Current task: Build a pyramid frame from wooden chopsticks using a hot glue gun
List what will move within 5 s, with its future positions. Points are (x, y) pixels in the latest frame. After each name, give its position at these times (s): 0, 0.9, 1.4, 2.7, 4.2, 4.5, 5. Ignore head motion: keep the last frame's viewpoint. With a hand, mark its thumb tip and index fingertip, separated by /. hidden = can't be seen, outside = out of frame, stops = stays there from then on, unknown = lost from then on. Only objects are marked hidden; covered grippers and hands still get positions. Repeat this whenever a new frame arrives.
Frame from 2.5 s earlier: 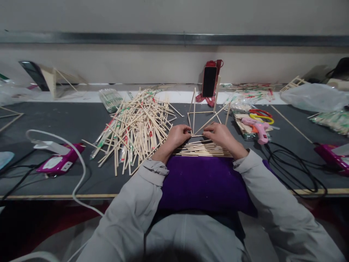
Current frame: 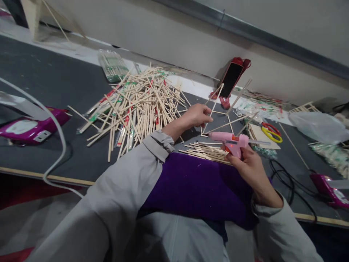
pink hot glue gun: (232, 141) (227, 138) (226, 138) (226, 139) (229, 140) (227, 140) (254, 136)
left hand: (211, 121)/(212, 117) (207, 125)/(209, 124) stops
right hand: (226, 155)/(225, 146) (224, 149)/(229, 147) (224, 148)/(228, 148) (223, 149)/(229, 151) (225, 149)/(229, 150) (223, 150)/(228, 151) (245, 147)/(243, 150)

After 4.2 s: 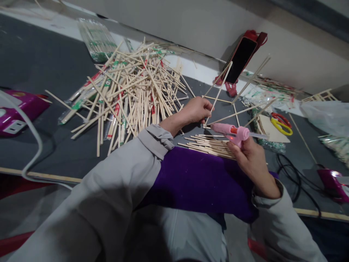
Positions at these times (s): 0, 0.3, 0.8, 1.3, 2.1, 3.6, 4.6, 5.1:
pink hot glue gun: (234, 132) (232, 133) (267, 129) (322, 143) (284, 132) (284, 136) stops
left hand: (208, 116)/(213, 115) (208, 116)/(213, 115) (208, 115)/(212, 113) (210, 113)/(213, 111) (206, 118)/(209, 119) (199, 127)/(204, 123) stops
right hand: (229, 143)/(233, 144) (228, 144)/(232, 144) (254, 141)/(251, 145) (303, 162)/(297, 146) (277, 136)/(280, 146) (208, 118)/(211, 115) (211, 123)/(210, 123) (211, 123)/(210, 123)

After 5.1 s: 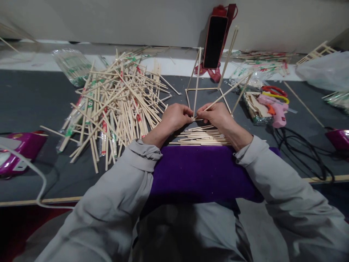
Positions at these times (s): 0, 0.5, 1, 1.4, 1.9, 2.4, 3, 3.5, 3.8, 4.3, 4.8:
left hand: (191, 121)/(193, 116) (191, 121)/(193, 116) (191, 121)/(193, 117) (191, 121)/(193, 117) (190, 121)/(193, 117) (191, 121)/(193, 117) (190, 119)/(193, 116) (193, 118)/(191, 117) (192, 118)/(191, 117) (189, 109)/(189, 110) (208, 108)/(206, 111)
right hand: (198, 115)/(198, 115) (198, 115)/(198, 115) (197, 115)/(197, 115) (198, 114)/(197, 115) (197, 115)/(197, 115) (197, 115)/(197, 116) (196, 114)/(196, 115) (197, 116)/(196, 115) (199, 114)/(198, 113) (221, 111)/(220, 115) outside

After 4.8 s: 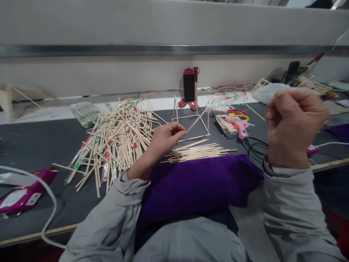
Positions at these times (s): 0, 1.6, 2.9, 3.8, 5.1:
left hand: (185, 133)/(184, 135) outside (193, 151)/(194, 151) (189, 148)/(189, 152) (192, 149)/(193, 149)
right hand: (276, 96)/(279, 98) (199, 231)/(202, 239) (205, 150)/(203, 152) (205, 147)/(203, 147) (202, 153)/(206, 156)

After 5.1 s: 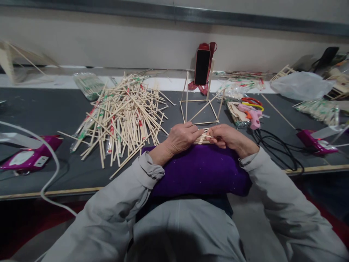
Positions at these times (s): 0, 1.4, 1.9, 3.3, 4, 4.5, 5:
left hand: (198, 133)/(199, 134) (197, 131)/(193, 134) (202, 130)/(197, 133) (207, 135)/(202, 132) (205, 142)/(205, 135) (213, 108)/(217, 109) unknown
right hand: (209, 138)/(213, 141) (207, 127)/(213, 134) (207, 125)/(211, 134) (211, 129)/(213, 134) (247, 60)/(242, 62) (231, 76)/(230, 75) (207, 66)/(211, 61)

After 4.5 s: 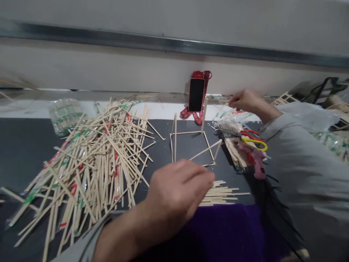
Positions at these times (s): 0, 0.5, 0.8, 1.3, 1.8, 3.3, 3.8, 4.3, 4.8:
wooden chopstick: (204, 115) (204, 117) (204, 116) (209, 117) (210, 120) (210, 122) (209, 124) (208, 127) (208, 130)
right hand: (231, 107)/(229, 107) (203, 104)/(208, 99) (204, 102)/(208, 103) (209, 106)/(211, 107) (211, 109)/(214, 112) (215, 116)/(213, 121) (212, 120)/(208, 124) (210, 127)/(207, 132) (212, 131)/(208, 133)

